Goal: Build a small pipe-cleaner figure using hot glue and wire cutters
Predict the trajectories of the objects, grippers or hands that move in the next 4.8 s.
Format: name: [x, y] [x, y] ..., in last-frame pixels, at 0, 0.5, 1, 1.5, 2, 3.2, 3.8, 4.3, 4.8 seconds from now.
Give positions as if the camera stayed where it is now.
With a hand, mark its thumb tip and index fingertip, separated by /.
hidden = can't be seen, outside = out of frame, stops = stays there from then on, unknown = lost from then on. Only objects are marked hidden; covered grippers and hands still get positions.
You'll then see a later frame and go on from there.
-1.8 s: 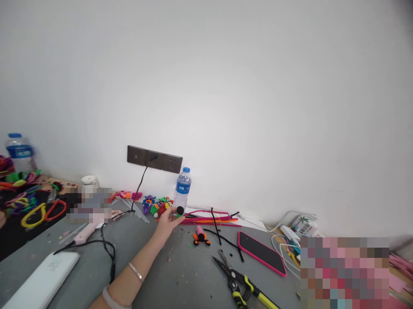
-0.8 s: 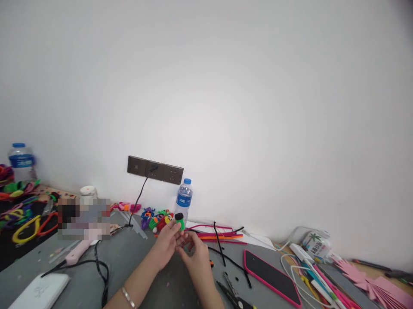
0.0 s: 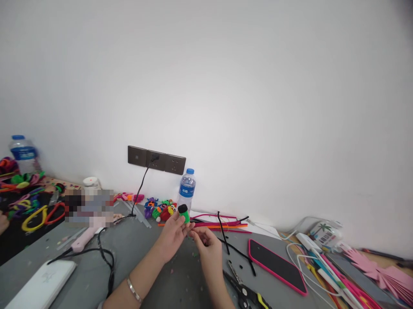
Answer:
green and black pipe-cleaner roll: [185, 213] [184, 212] [181, 209] [188, 215] [193, 222] [190, 223] [189, 226] [189, 228] [190, 238]
pink, orange and black pipe-cleaner figure: [208, 251] [208, 251] [208, 251] [213, 237] [213, 230] [207, 232] [205, 234] [202, 235] [205, 242]
left hand: [185, 216]/[183, 215] [185, 215]/[184, 212] [183, 212]/[182, 208] [192, 219]/[191, 215] [195, 225]/[193, 221] [195, 225]/[193, 222] [185, 216]/[192, 218] [188, 219]/[191, 223] [194, 223]/[193, 234]
right hand: [193, 231]/[192, 233] [196, 230]/[195, 234] [207, 229]/[204, 225] [206, 231]/[206, 225] [209, 229]/[204, 222] [204, 231]/[201, 224] [202, 233]/[198, 226] [201, 235]/[197, 224] [197, 231]/[193, 230]

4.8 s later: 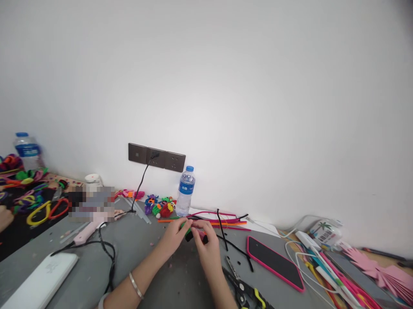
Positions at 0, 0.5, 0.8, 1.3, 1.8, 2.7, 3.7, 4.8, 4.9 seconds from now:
green and black pipe-cleaner roll: [188, 234] [190, 237] [191, 220] [189, 219] [194, 224] [185, 216] [178, 241] stops
pink, orange and black pipe-cleaner figure: [203, 238] [200, 238] [204, 238] [204, 237] [206, 227] [213, 224] [200, 241] stops
long orange pipe cleaner: [217, 224] [217, 224] [217, 224] [217, 224] [217, 224] [217, 224] [217, 224] [204, 221] [203, 222]
left hand: [192, 219]/[192, 230] [194, 220]/[193, 232] [191, 218]/[188, 222] [194, 224]/[186, 223] [197, 231]/[197, 226] [186, 220]/[187, 217] [172, 222]/[177, 221] [171, 216]/[174, 219] [172, 216]/[175, 219]
right hand: [195, 228]/[192, 226] [203, 224]/[200, 228] [220, 224]/[221, 237] [202, 234]/[208, 239] [209, 230]/[207, 225] [215, 222]/[217, 220] [213, 229]/[214, 227] [214, 231]/[216, 223] [211, 230]/[211, 221]

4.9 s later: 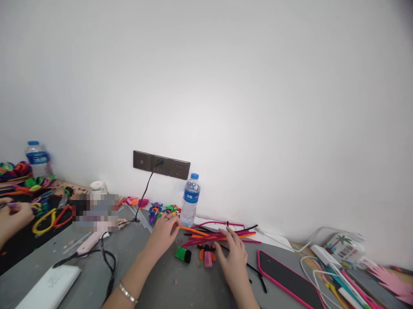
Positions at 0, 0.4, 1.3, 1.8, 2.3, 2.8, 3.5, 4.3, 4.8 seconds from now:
small green pipe-cleaner piece: hidden hidden hidden hidden hidden hidden [205, 246] [200, 234] [203, 241]
long orange pipe cleaner: [211, 235] [216, 235] [213, 226] [210, 232] [228, 235] stops
bunch of pink, red and black pipe cleaners: [221, 234] [223, 233] [227, 233] [228, 235] [231, 234] stops
left hand: [177, 225]/[180, 229] [189, 231]/[191, 234] [187, 227]/[184, 232] [177, 230]/[180, 225] [172, 223]/[173, 225] [195, 240]/[197, 243] [207, 251]/[199, 257] [201, 228]/[196, 238] [201, 237]/[199, 244]
right hand: [218, 242]/[218, 231] [201, 247]/[194, 239] [210, 242]/[203, 232] [212, 246]/[206, 242] [211, 246]/[207, 241] [203, 239]/[201, 239] [207, 241]/[204, 238] [203, 238]/[203, 245] [210, 237]/[206, 239]

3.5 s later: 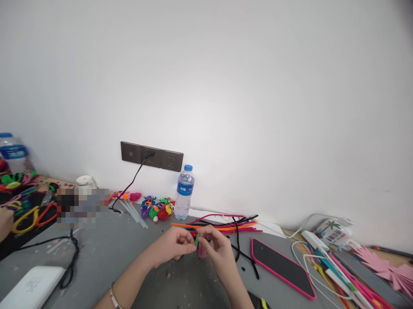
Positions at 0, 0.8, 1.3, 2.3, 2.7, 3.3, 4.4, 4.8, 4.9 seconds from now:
small green pipe-cleaner piece: [197, 239] [193, 228] [196, 235] [192, 230] [196, 231] [192, 238] [197, 230] [195, 238] [195, 237]
left hand: [199, 245]/[192, 251] [194, 222]/[189, 232] [194, 231]/[192, 238] [193, 229]/[183, 235] [193, 230]/[192, 233] [191, 240]/[191, 244] [198, 229]/[195, 236] [198, 238]/[194, 246] [197, 236]/[193, 243]
right hand: [199, 235]/[197, 232] [195, 232]/[196, 239] [203, 231]/[199, 232] [195, 234]/[196, 239] [199, 232]/[200, 237] [200, 238]/[196, 241] [202, 233]/[200, 239] [200, 236]/[197, 238] [200, 236]/[197, 239]

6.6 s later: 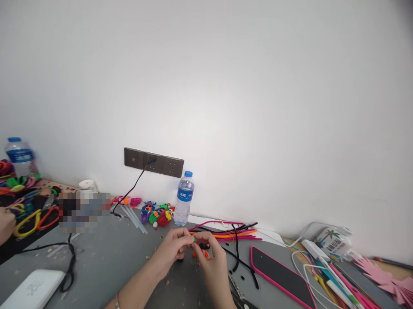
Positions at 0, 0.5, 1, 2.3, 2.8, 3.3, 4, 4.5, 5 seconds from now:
pink, orange and black pipe-cleaner figure: [201, 251] [201, 251] [201, 251] [203, 260] [201, 259] [202, 240] [201, 235] [201, 235] [186, 221]
small green pipe-cleaner piece: [192, 245] [193, 243] [191, 244] [211, 241] [210, 243] [212, 237] [206, 233] [205, 234] [200, 247]
left hand: [197, 236]/[186, 244] [194, 237]/[189, 250] [195, 241]/[187, 250] [199, 266]/[202, 267] [192, 261]/[196, 258] [194, 241]/[194, 246] [200, 243]/[184, 239] [199, 243]/[185, 239] [182, 221]/[178, 219]
right hand: [195, 242]/[195, 240] [194, 243]/[191, 241] [193, 244]/[191, 246] [209, 240]/[212, 243] [210, 241]/[213, 245] [214, 234]/[214, 238] [209, 233]/[208, 238] [208, 235]/[207, 237] [205, 244]/[205, 249]

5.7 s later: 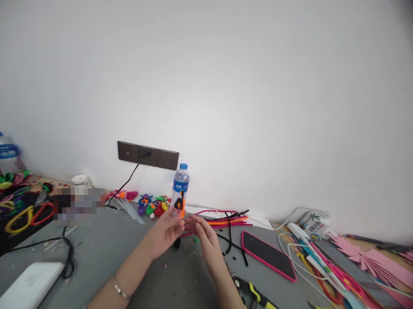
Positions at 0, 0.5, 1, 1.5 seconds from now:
pink, orange and black pipe-cleaner figure: [180, 204] [202, 250] [206, 273] [207, 296]
left hand: [178, 212]/[179, 206] [195, 256]/[196, 210] [194, 278]/[210, 246] [197, 302]/[214, 292]
right hand: [198, 223]/[191, 218] [194, 231]/[187, 232] [189, 240]/[188, 237] [194, 226]/[178, 226]

